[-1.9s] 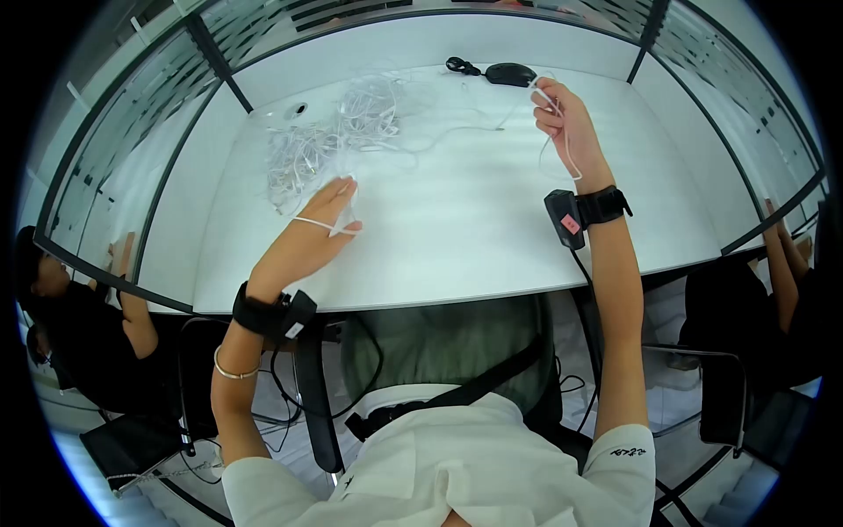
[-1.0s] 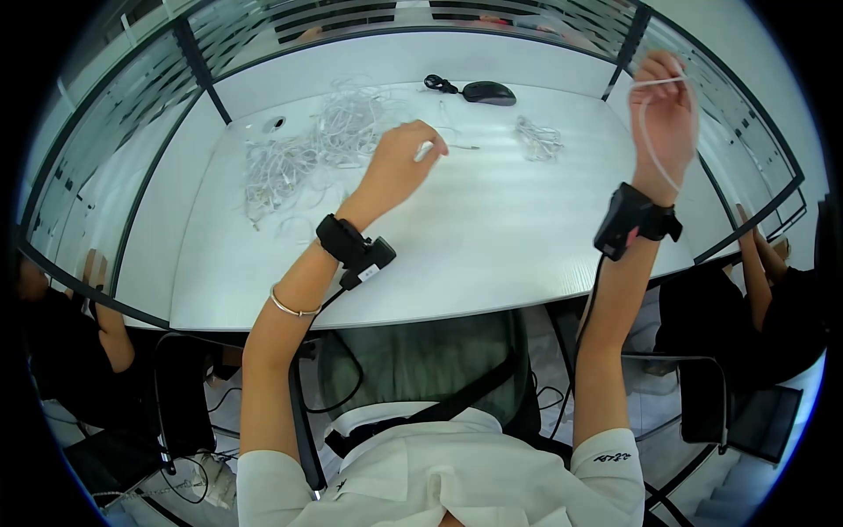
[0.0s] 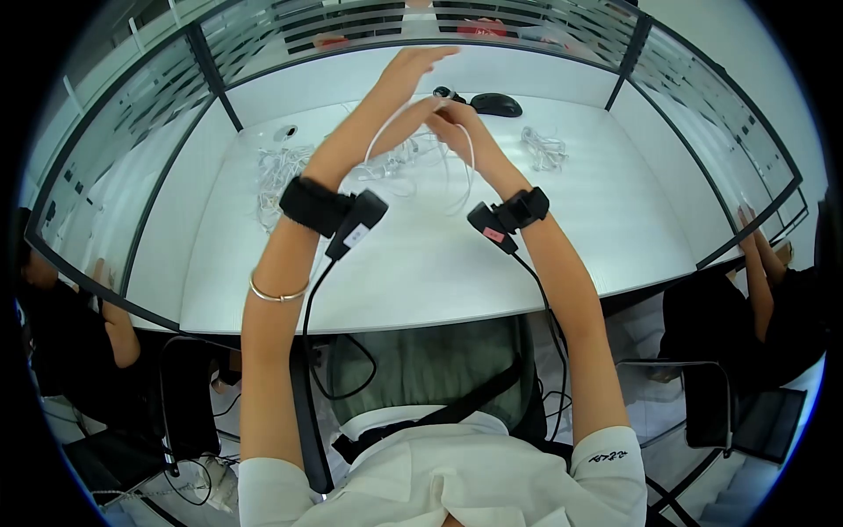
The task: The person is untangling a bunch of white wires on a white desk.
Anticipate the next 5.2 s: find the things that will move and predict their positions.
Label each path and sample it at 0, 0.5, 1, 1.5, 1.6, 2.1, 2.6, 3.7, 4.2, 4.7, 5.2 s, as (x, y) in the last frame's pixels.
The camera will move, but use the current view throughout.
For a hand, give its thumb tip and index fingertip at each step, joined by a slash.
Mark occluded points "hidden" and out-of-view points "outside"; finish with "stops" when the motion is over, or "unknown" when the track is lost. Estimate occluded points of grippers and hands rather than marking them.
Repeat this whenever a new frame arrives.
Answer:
tangled bunch of white wires: (389, 155) (391, 139) (369, 135) (361, 109) (368, 107) (419, 138) (432, 111) (381, 173) (394, 168) (379, 163) (383, 172)
single white cable: (448, 138) (498, 146) (507, 147) (529, 129) (532, 125) (495, 95) (517, 27) (545, 149) (493, 173) (560, 154) (552, 180)
left hand: (444, 96)/(455, 66) (392, 127)/(392, 120) (341, 110)/(350, 114) (301, 71)/(312, 73) (307, 71)/(316, 73) (399, 117)/(397, 92) (433, 126)/(393, 63) (368, 150)/(353, 140) (360, 152)/(374, 110) (415, 185)/(432, 166) (406, 160)/(402, 140)
right hand: (422, 118)/(421, 122) (471, 94)/(456, 108) (495, 86)/(479, 95) (526, 65)/(506, 69) (532, 64)/(511, 67) (466, 36)/(451, 60) outside (518, 96)/(524, 123) (454, 145)/(482, 166) (571, 81)/(559, 110) (537, 103)/(550, 152)

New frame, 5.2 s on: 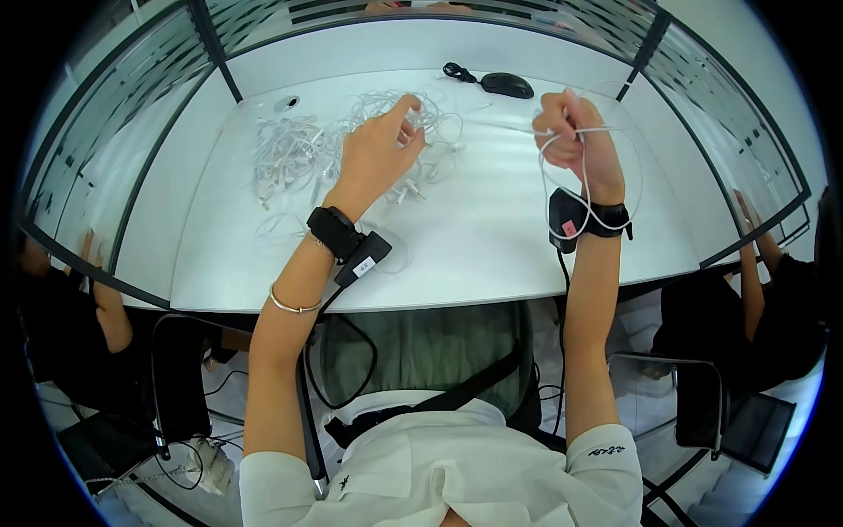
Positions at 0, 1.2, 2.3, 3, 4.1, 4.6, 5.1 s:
tangled bunch of white wires: (393, 145) (398, 146) (400, 150) (402, 146) (406, 153) (401, 157) (399, 162)
single white cable: (577, 165) (574, 149) (548, 156) stops
left hand: (419, 134)/(416, 112) (410, 123)/(402, 112) (397, 106)/(412, 111) (390, 109)/(385, 109) (391, 111)/(410, 102) (417, 132)/(432, 140) (423, 155)/(419, 149)
right hand: (568, 85)/(575, 136) (578, 74)/(575, 103) (526, 92)/(528, 123) (515, 100)/(516, 130) (531, 84)/(534, 124) (521, 87)/(524, 124) (523, 86)/(526, 124)

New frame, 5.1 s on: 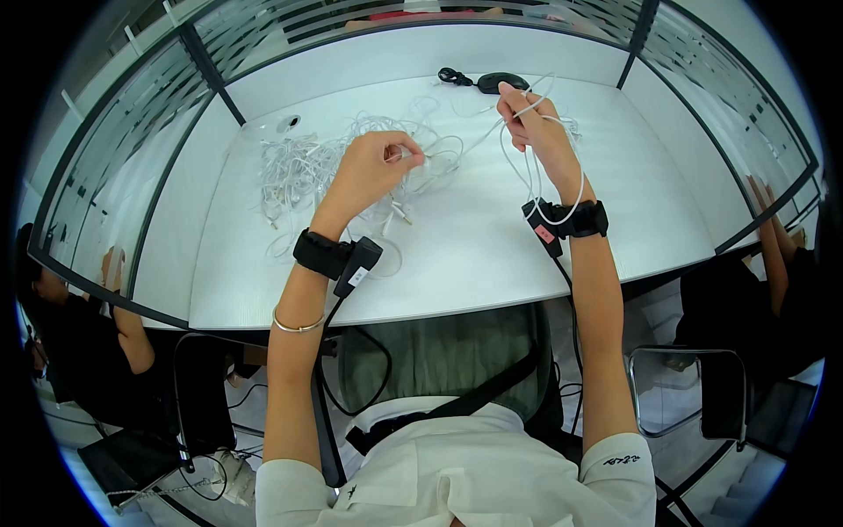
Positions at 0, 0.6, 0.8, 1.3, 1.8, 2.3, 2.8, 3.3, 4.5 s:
tangled bunch of white wires: (393, 174) (394, 172) (393, 173) (396, 174) (396, 173) (394, 170) (381, 161) (381, 161) (397, 165)
single white cable: (540, 155) (533, 167) (524, 177) (509, 172) (500, 171) (506, 176) (572, 134) stops
left hand: (416, 164)/(412, 158) (416, 140)/(415, 136) (410, 135)/(410, 131) (407, 132)/(406, 131) (416, 138)/(412, 137) (393, 118)/(388, 112) (291, 101)/(289, 96) (363, 112)/(375, 111) (391, 118)/(391, 113)
right hand: (506, 84)/(514, 123) (490, 97)/(509, 135) (461, 135)/(496, 168) (458, 116)/(463, 151) (441, 141)/(431, 160) (450, 145)/(442, 164) (572, 72)/(552, 89) (571, 71)/(551, 85) (595, 72)/(565, 82)

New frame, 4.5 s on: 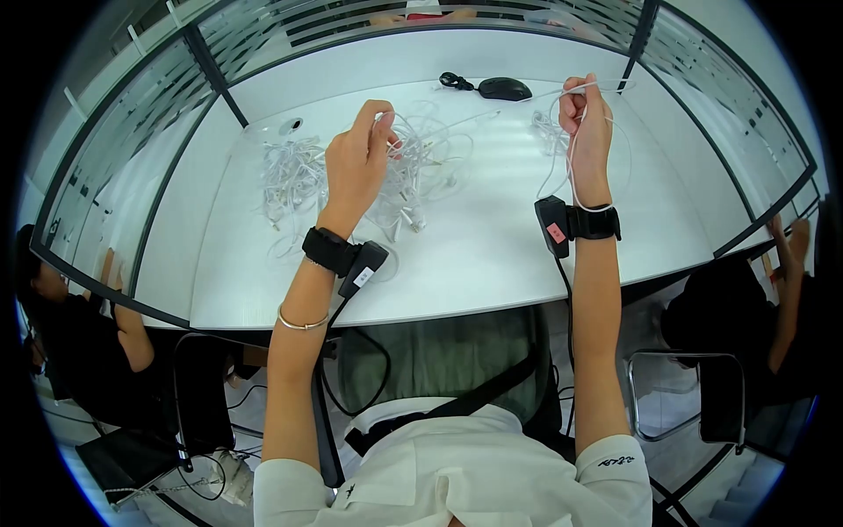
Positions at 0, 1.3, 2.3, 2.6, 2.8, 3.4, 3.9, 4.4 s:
tangled bunch of white wires: (398, 169) (398, 172) (369, 159) (369, 159) (369, 159) (383, 171) (387, 172) (392, 180)
single white cable: (577, 138) (576, 144) (563, 134) (569, 164) (506, 192) (533, 189) (452, 197) (413, 177)
left hand: (392, 122)/(393, 117) (382, 130)/(390, 127) (387, 140)/(402, 119) (415, 152)/(440, 167) (407, 139)/(445, 145) (367, 163)/(381, 178) (400, 186)/(394, 190) (395, 172)/(399, 177)
right hand: (594, 77)/(564, 87) (577, 77)/(557, 103) (565, 54)/(518, 75) (560, 74)/(513, 106) (456, 172)/(437, 188) (533, 202)/(507, 176) (427, 143)/(411, 141) (408, 168)/(397, 146)

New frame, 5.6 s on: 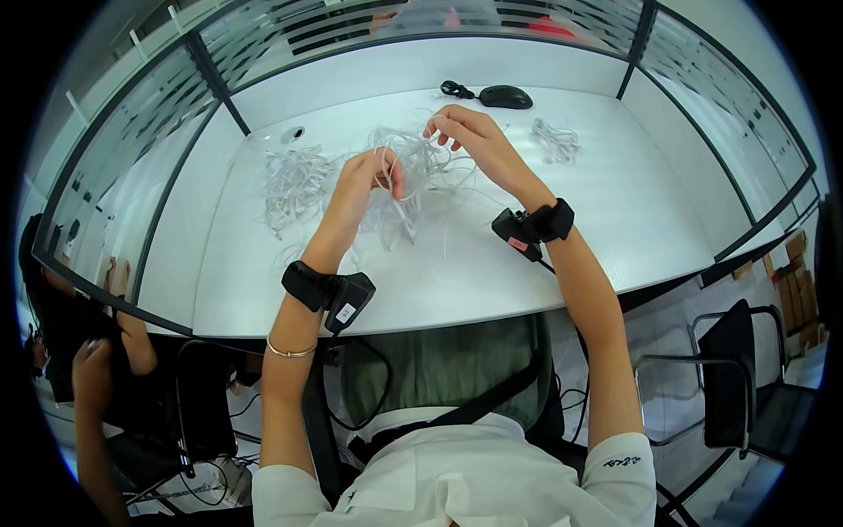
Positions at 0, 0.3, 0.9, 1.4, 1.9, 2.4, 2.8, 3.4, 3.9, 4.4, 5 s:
tangled bunch of white wires: (406, 174) (399, 189) (407, 165) (379, 145) (378, 142) (376, 140) (380, 147) (363, 147) (358, 146) (350, 160) (344, 164)
single white cable: (441, 178) (422, 167) (470, 118) (450, 147) (480, 92) (471, 98) (546, 93) (546, 87) (533, 105) (467, 143) (470, 136)
left hand: (386, 161)/(393, 183) (391, 148)/(392, 167) (406, 194)/(427, 182) (391, 181)/(393, 151) (407, 178)/(396, 150) (380, 179)/(385, 149) (367, 177)/(381, 153) (332, 166)/(349, 141) (322, 165)/(333, 143) (280, 158)/(291, 156) (260, 158)/(270, 155)
right hand: (441, 122)/(429, 136) (413, 163)/(400, 138) (518, 71)/(498, 88) (454, 147)/(470, 152) (513, 70)/(494, 68) (500, 105)/(517, 94) (570, 68)/(543, 88) (615, 74)/(607, 50) (641, 92)/(622, 87) (594, 148)/(606, 119) (607, 133)/(610, 113)

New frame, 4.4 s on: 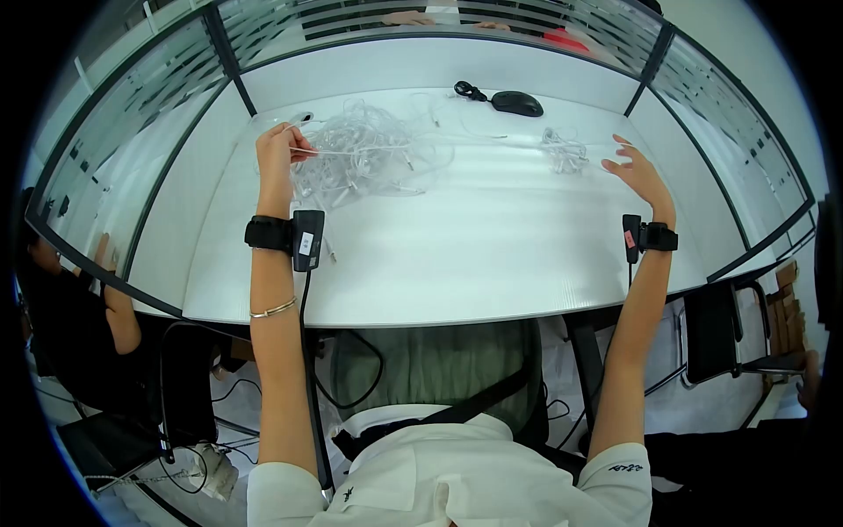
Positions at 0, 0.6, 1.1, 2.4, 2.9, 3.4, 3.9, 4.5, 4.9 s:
tangled bunch of white wires: (362, 149) (355, 152) (365, 155) (386, 151) (379, 155) (370, 151) (377, 146) (366, 147) (376, 155)
single white cable: (481, 144) (484, 137) (496, 178) (530, 145) (466, 157) (474, 155) (526, 131) (510, 135) (471, 172)
left hand: (290, 140)/(301, 139) (269, 139)/(279, 137) (322, 123)/(327, 129) (372, 168)/(389, 148) (383, 172)/(394, 166) (365, 140)/(349, 146) (357, 144)/(350, 141) (354, 126)/(355, 126) (378, 160)/(384, 151)
right hand: (603, 161)/(616, 134) (615, 148)/(620, 129) (528, 182)/(527, 179) (566, 78)/(540, 70) (434, 186)/(430, 135) (480, 139)/(486, 156) (573, 90)/(560, 104) (549, 82)/(555, 111) (481, 171)/(506, 195)

